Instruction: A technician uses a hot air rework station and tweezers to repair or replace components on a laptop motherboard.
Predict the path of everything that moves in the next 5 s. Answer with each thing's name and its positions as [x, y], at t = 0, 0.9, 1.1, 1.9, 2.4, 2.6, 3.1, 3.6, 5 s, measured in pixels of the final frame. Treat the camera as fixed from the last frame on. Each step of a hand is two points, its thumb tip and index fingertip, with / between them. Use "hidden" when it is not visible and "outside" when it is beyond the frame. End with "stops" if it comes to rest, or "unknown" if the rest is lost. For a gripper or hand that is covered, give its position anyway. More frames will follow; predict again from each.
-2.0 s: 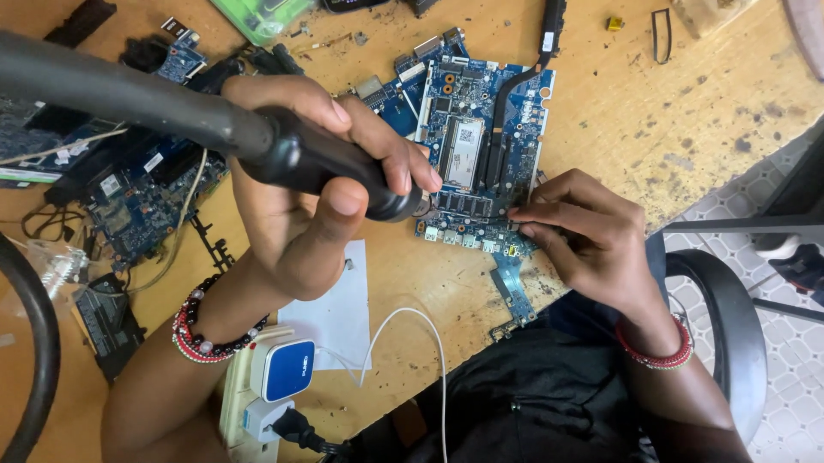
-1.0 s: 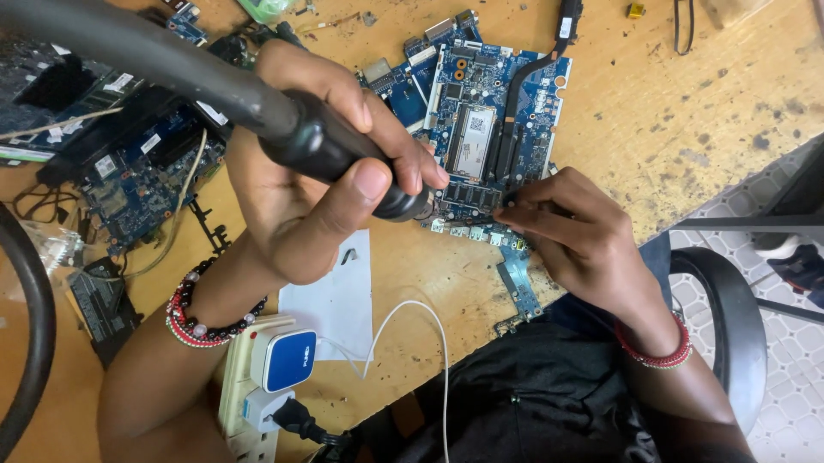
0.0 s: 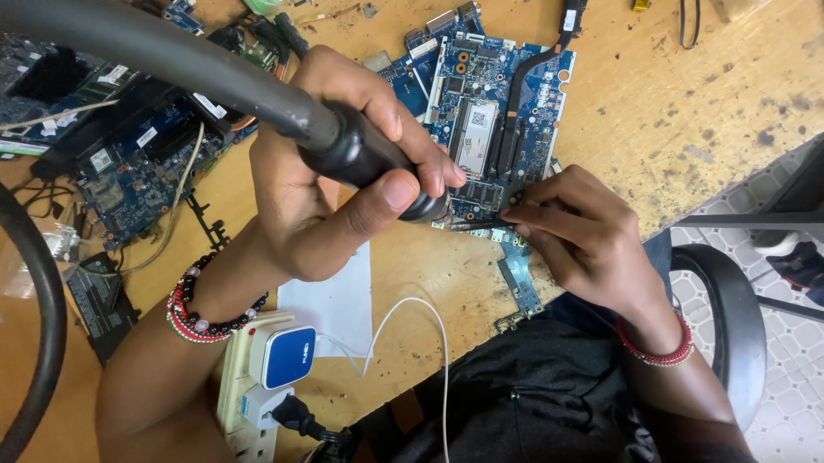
black hot air rework handpiece: [367, 157] [342, 153] [336, 156] [352, 156] [349, 162] [371, 171] [389, 186] [388, 189] [387, 199]
black tweezers: [503, 224] [527, 216] [541, 216] [565, 200] [577, 205] [566, 215] [566, 219] [563, 221] [558, 220]
left hand: [408, 183]/[388, 132] [383, 191]/[367, 165] [393, 194]/[373, 181] [409, 197]/[391, 184] [411, 203]/[388, 176] [435, 240]/[404, 183] [446, 265]/[419, 203] [443, 267]/[417, 208] [440, 282]/[414, 216]
right hand: [523, 216]/[503, 215] [531, 212]/[516, 211] [528, 213]/[522, 204] [563, 206]/[558, 199] [586, 217]/[575, 209] [573, 230]/[562, 222] [570, 234]/[560, 223] [560, 231]/[554, 225] [557, 227]/[548, 222]

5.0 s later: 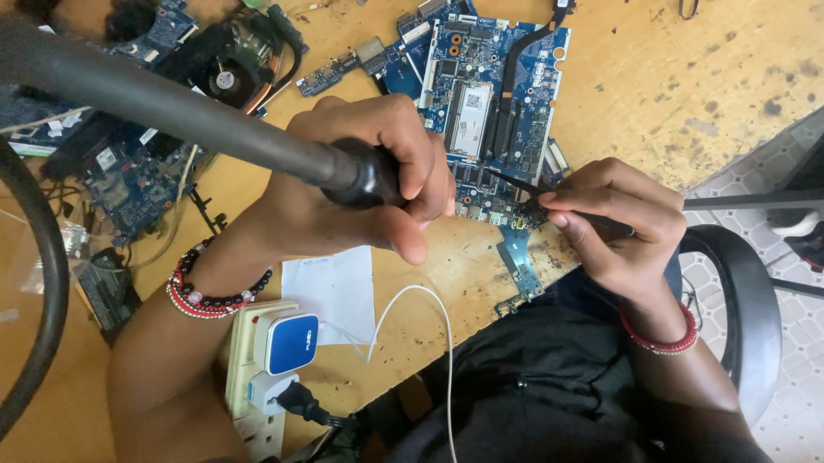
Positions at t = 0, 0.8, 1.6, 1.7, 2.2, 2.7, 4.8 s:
black hot air rework handpiece: [371, 176] [365, 169] [370, 163] [367, 162] [356, 155] [351, 155] [329, 153]
black tweezers: [555, 199] [557, 201] [558, 203] [558, 203] [508, 229] [505, 230] hidden
left hand: [426, 256]/[400, 194] [424, 250]/[400, 188] [421, 235]/[401, 180] [419, 235]/[400, 177] [405, 224]/[389, 170] [405, 221]/[389, 170] [395, 193]/[387, 176]
right hand: [554, 207]/[545, 202] [560, 209]/[550, 203] [563, 207]/[552, 202] [564, 211]/[553, 203] [516, 241]/[519, 236] [511, 239]/[513, 233] unknown

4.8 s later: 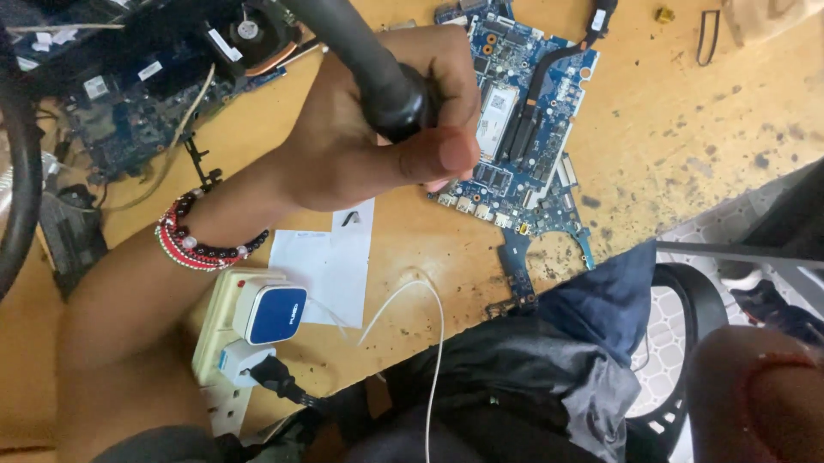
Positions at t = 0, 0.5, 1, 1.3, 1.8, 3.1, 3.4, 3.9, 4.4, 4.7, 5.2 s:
black hot air rework handpiece: [404, 107] [398, 105] [393, 107] [390, 98] [411, 114] [390, 102] [391, 106] [392, 110] [387, 101] stops
black tweezers: hidden hidden hidden hidden [650, 292] [535, 223] [533, 223] [531, 225] [527, 224] [528, 224] [547, 233]
left hand: [472, 157]/[450, 145] [461, 154]/[441, 145] [457, 152]/[436, 147] [454, 142]/[441, 144] [474, 160]/[451, 155] [454, 140]/[427, 150] [456, 146]/[428, 155] [455, 151]/[430, 157] [457, 139]/[430, 148] [457, 141]/[426, 140] [457, 138]/[426, 138]

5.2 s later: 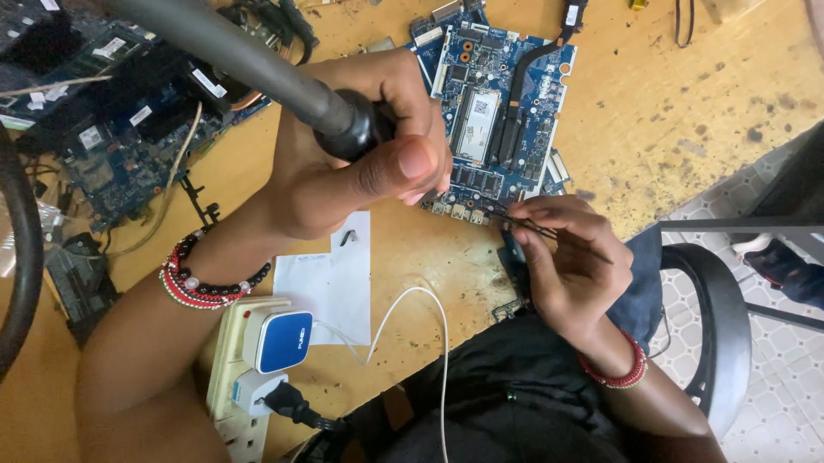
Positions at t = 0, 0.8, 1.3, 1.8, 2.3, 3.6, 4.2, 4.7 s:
black tweezers: [543, 231] [499, 239] [493, 248] [492, 252] [493, 258] [510, 237] [505, 226] [507, 229]
left hand: [429, 159]/[404, 158] [426, 160]/[409, 161] [430, 159]/[411, 163] [429, 160]/[413, 163] [424, 156]/[408, 157] [433, 160]/[417, 164] stops
right hand: [518, 229]/[538, 224] [493, 246]/[500, 243] [492, 253]/[488, 258] [491, 258]/[485, 258] [500, 272]/[490, 270] [511, 235]/[507, 241] [515, 242]/[503, 232] [511, 235]/[504, 227]

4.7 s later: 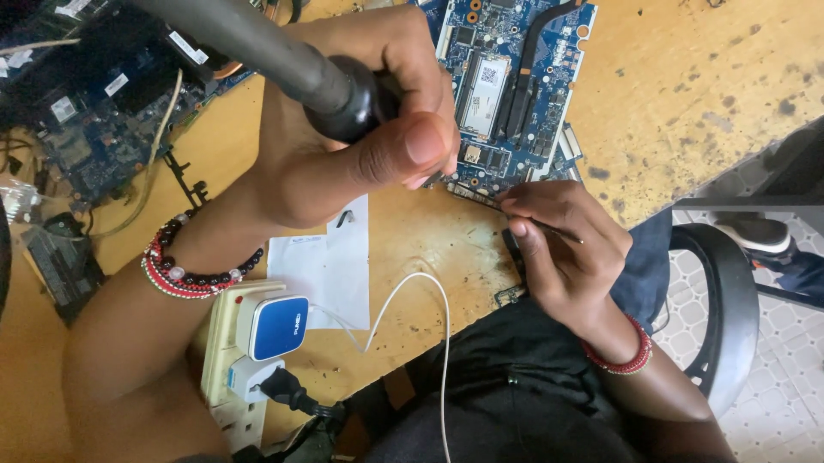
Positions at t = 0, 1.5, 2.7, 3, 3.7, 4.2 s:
black tweezers: [515, 212] [506, 211] [499, 218] stops
right hand: [519, 219]/[511, 210] [509, 223]/[501, 208] [505, 229]/[495, 214] stops

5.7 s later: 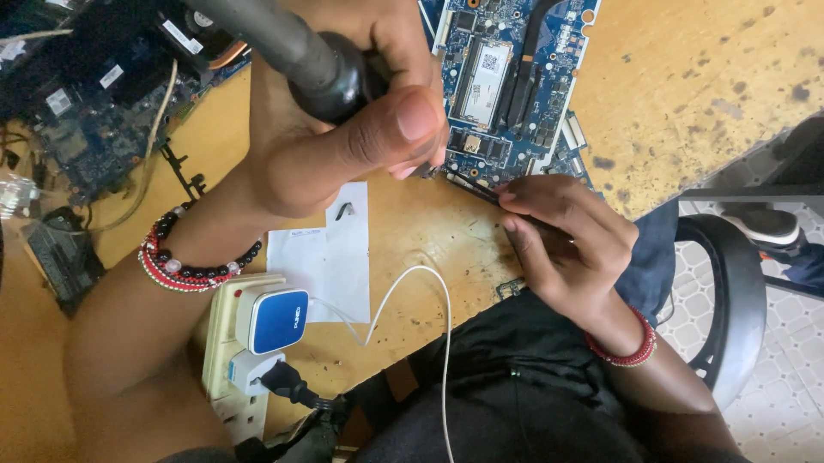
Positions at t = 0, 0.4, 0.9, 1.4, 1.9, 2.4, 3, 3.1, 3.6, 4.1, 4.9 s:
left hand: [429, 107]/[406, 130] [430, 109]/[406, 126] [433, 111]/[409, 131] [430, 110]/[406, 126] [427, 109]/[408, 128] [429, 112]/[406, 129] [428, 105]/[409, 127] [427, 107]/[410, 125] [429, 107]/[406, 126] [440, 122]/[419, 131] [439, 119]/[420, 129]

